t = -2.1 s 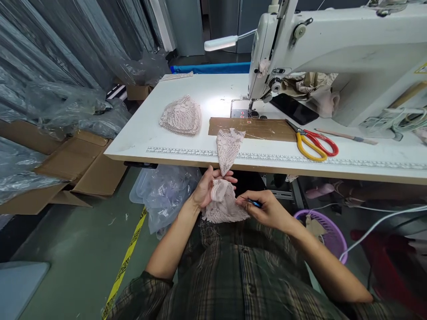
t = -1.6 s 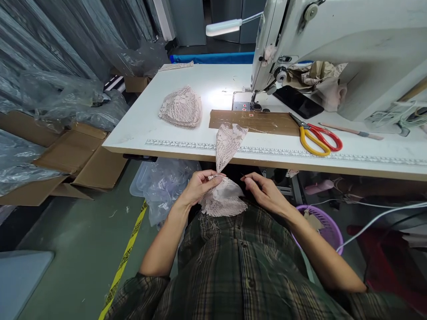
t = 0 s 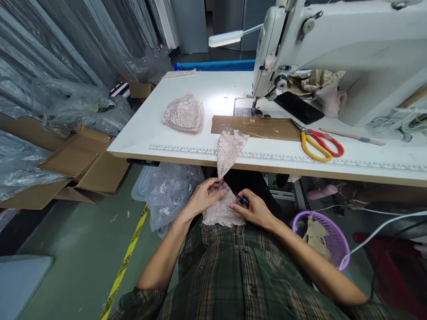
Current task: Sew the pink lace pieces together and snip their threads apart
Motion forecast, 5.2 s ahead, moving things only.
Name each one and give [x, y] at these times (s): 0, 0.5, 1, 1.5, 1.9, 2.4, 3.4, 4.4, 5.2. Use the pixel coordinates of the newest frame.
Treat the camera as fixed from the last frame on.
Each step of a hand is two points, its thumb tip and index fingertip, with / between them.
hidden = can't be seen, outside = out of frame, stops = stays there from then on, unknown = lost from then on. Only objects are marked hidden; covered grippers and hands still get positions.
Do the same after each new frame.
blue thread snips: [244, 200] [252, 176] [259, 180] [249, 198] [254, 188] [254, 191] [244, 186] [245, 192] [257, 196]
single pink lace piece: [230, 149] [234, 161] [226, 177] [223, 195] [236, 206] [227, 200] [228, 199] [222, 194] [228, 201]
left hand: [228, 192]/[225, 183] [234, 184]/[229, 184] [225, 177]/[222, 171] [220, 180]/[213, 173] [231, 198]/[230, 196] [233, 193]/[230, 192] [230, 190]/[223, 187] [215, 182]/[208, 181] [226, 202]/[217, 186]
right hand: [231, 205]/[239, 204] [236, 178]/[241, 176] [249, 176]/[248, 176] [232, 199]/[226, 197] [240, 195]/[236, 197] [240, 194]/[235, 193] [233, 189]/[232, 190] [237, 193]/[241, 203] [247, 200]/[252, 208]

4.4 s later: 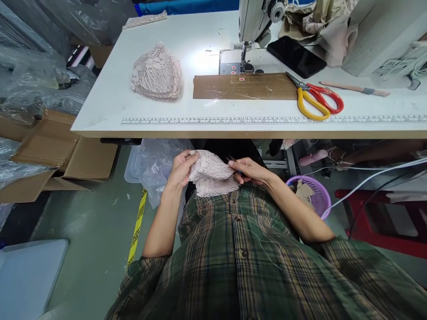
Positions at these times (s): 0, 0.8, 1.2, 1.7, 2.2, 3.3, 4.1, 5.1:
blue thread snips: [235, 163] [248, 166] [242, 158] [227, 159] [228, 161] [224, 157] [228, 155] [236, 164]
single pink lace piece: [211, 167] [219, 174] [219, 174] [216, 173] [211, 170] [209, 168] [212, 167] [216, 159]
left hand: [202, 155]/[196, 155] [218, 175]/[208, 160] [214, 173]/[208, 162] [214, 173]/[208, 164] [213, 171]/[205, 167] [206, 160]/[204, 159] [209, 162]/[211, 159] [213, 151]/[212, 144]
right hand: [226, 164]/[231, 174] [238, 171]/[243, 178] [232, 164]/[233, 167] [217, 164]/[216, 163] [219, 165]/[216, 165] [210, 162]/[212, 162] [213, 158]/[216, 159] [230, 160]/[225, 158]

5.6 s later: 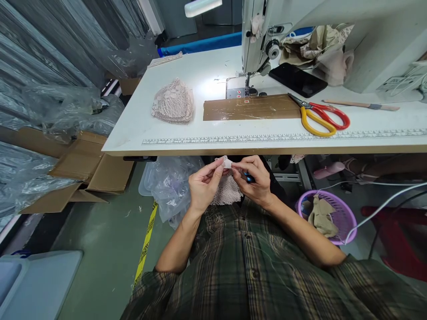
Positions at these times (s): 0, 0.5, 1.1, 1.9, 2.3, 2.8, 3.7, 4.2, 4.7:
blue thread snips: [248, 177] [243, 177] [242, 188] [250, 170] [249, 171] [246, 171] [240, 178] [245, 174] [249, 172]
single pink lace piece: [227, 176] [229, 176] [227, 174] [230, 173] [229, 172] [228, 182] [226, 186] stops
left hand: [226, 169]/[223, 160] [229, 169]/[225, 161] [223, 165]/[223, 157] [228, 170]/[225, 158] [230, 175]/[225, 157] [228, 173]/[227, 168] [229, 177]/[222, 165] stops
right hand: [235, 173]/[232, 168] [238, 177]/[234, 175] [234, 186]/[230, 184] [245, 169]/[234, 155] [241, 169]/[232, 155] [234, 171]/[227, 168] [232, 179]/[226, 175] [233, 174]/[235, 180] [245, 162]/[241, 169]

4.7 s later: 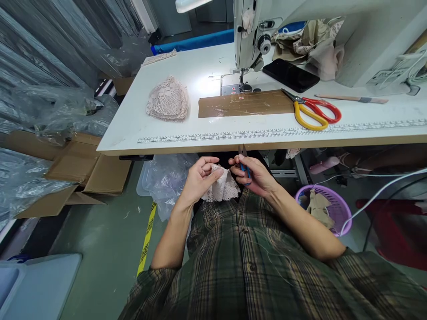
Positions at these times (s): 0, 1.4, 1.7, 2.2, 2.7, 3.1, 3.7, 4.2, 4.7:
blue thread snips: [244, 166] [239, 163] [242, 158] [284, 101] [282, 103] [283, 110] [280, 109] [278, 111] [279, 115]
single pink lace piece: [221, 182] [222, 179] [221, 176] [251, 120] [251, 119] [251, 123] [245, 116] [247, 112] [247, 122]
bunch of pink lace pieces: [220, 195] [220, 195] [220, 195] [218, 182] [219, 182] [153, 93] [169, 101] [156, 98] [158, 100]
left hand: [226, 171]/[218, 163] [220, 168]/[213, 162] [220, 152]/[213, 144] [216, 172]/[212, 167] [218, 177]/[212, 175] [157, 85]/[147, 79] [185, 96]/[180, 87] [170, 92]/[167, 86] [164, 80]/[149, 57]
right hand: [239, 156]/[236, 164] [229, 167]/[231, 171] [230, 157]/[231, 161] [273, 103]/[268, 109] [274, 110]/[267, 113] [272, 113]/[267, 116] [270, 109]/[265, 113] [272, 115]/[265, 110] [270, 116]/[266, 114]

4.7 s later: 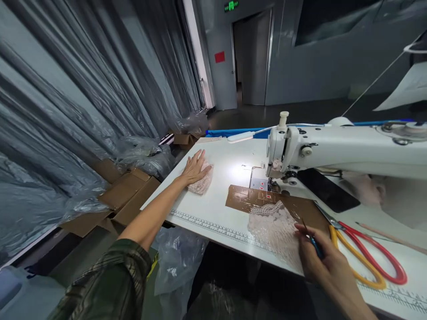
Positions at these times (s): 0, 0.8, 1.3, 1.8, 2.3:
blue thread snips: [312, 242] [263, 215] [243, 205] [235, 169] [235, 169]
single pink lace piece: [275, 228] [273, 212] [272, 202] [272, 202] hidden
bunch of pink lace pieces: [200, 177] [198, 187] stops
pink fabric strip: [210, 140] [210, 140] [210, 140] [210, 140] [200, 135]
left hand: [209, 168]/[204, 152] [166, 183]/[163, 189] [162, 181]/[165, 187] [198, 136]/[197, 134] [194, 132]/[190, 133]

